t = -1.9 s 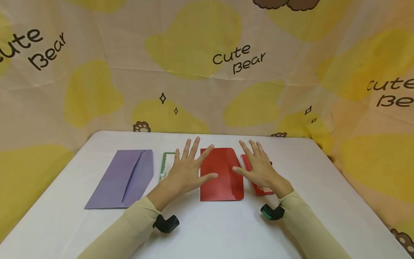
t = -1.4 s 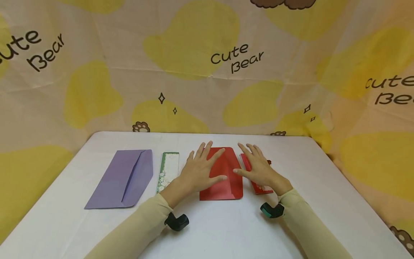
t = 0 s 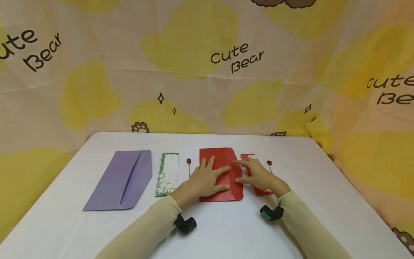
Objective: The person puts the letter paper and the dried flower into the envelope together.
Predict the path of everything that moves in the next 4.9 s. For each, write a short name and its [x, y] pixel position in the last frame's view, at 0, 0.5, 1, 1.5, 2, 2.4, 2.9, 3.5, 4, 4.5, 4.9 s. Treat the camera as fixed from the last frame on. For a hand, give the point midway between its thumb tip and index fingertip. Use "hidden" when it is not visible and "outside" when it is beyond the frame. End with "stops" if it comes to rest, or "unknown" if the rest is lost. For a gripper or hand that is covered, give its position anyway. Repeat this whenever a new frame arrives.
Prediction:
right hand: [232, 171] [232, 173] [233, 173] [233, 173] [233, 172] [236, 168] [247, 165] [254, 161] stops

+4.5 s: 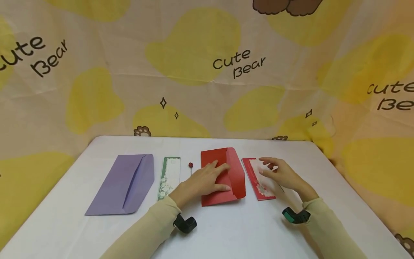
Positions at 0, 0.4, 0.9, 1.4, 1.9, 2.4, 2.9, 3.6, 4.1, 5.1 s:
red-bordered floral letter paper: [259, 178] [259, 178] [259, 178] [259, 178] [259, 178] [258, 178] [258, 177] [258, 178] [259, 175] [258, 168]
right hand: [257, 166] [257, 167] [257, 171] [255, 175] [254, 176] [255, 174] [256, 177] [256, 177] [258, 171] [258, 163]

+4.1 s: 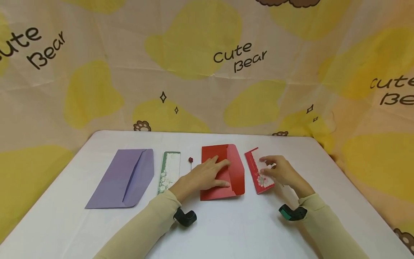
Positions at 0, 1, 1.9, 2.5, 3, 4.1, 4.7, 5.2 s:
red-bordered floral letter paper: [259, 170] [258, 164] [252, 164] [248, 166] [245, 167] [240, 169] [236, 170] [232, 169]
right hand: [258, 166] [258, 159] [253, 160] [250, 162] [247, 164] [242, 166] [237, 166] [233, 166]

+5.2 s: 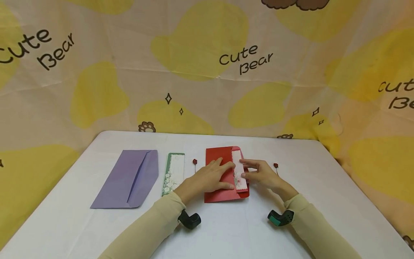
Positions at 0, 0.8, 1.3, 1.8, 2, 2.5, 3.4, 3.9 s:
right hand: [238, 168] [231, 168] [227, 169] [226, 171] [226, 172] [227, 173] [226, 168] [226, 170]

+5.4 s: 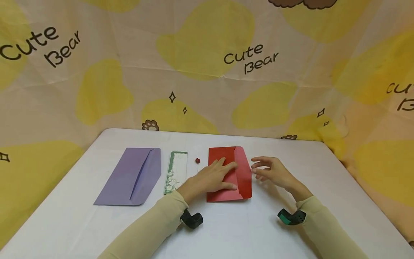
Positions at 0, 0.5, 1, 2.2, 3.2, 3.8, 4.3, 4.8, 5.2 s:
right hand: [250, 166] [261, 161] [273, 161] [284, 162] [282, 172] [279, 173] stops

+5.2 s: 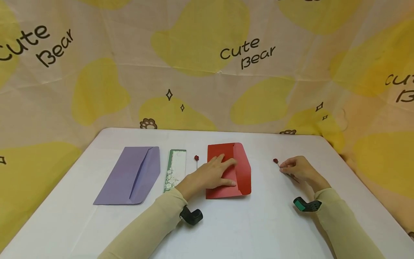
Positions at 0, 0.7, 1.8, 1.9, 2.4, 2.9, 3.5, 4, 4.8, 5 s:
dried red rose with stem: [283, 170] [283, 171] [280, 163] [280, 163] [277, 161] [274, 161] [270, 161] [269, 159] [258, 157] [254, 153]
right hand: [279, 170] [280, 171] [274, 162] [274, 162] [274, 159] [270, 159] [266, 159] [265, 157] [258, 154] [253, 150]

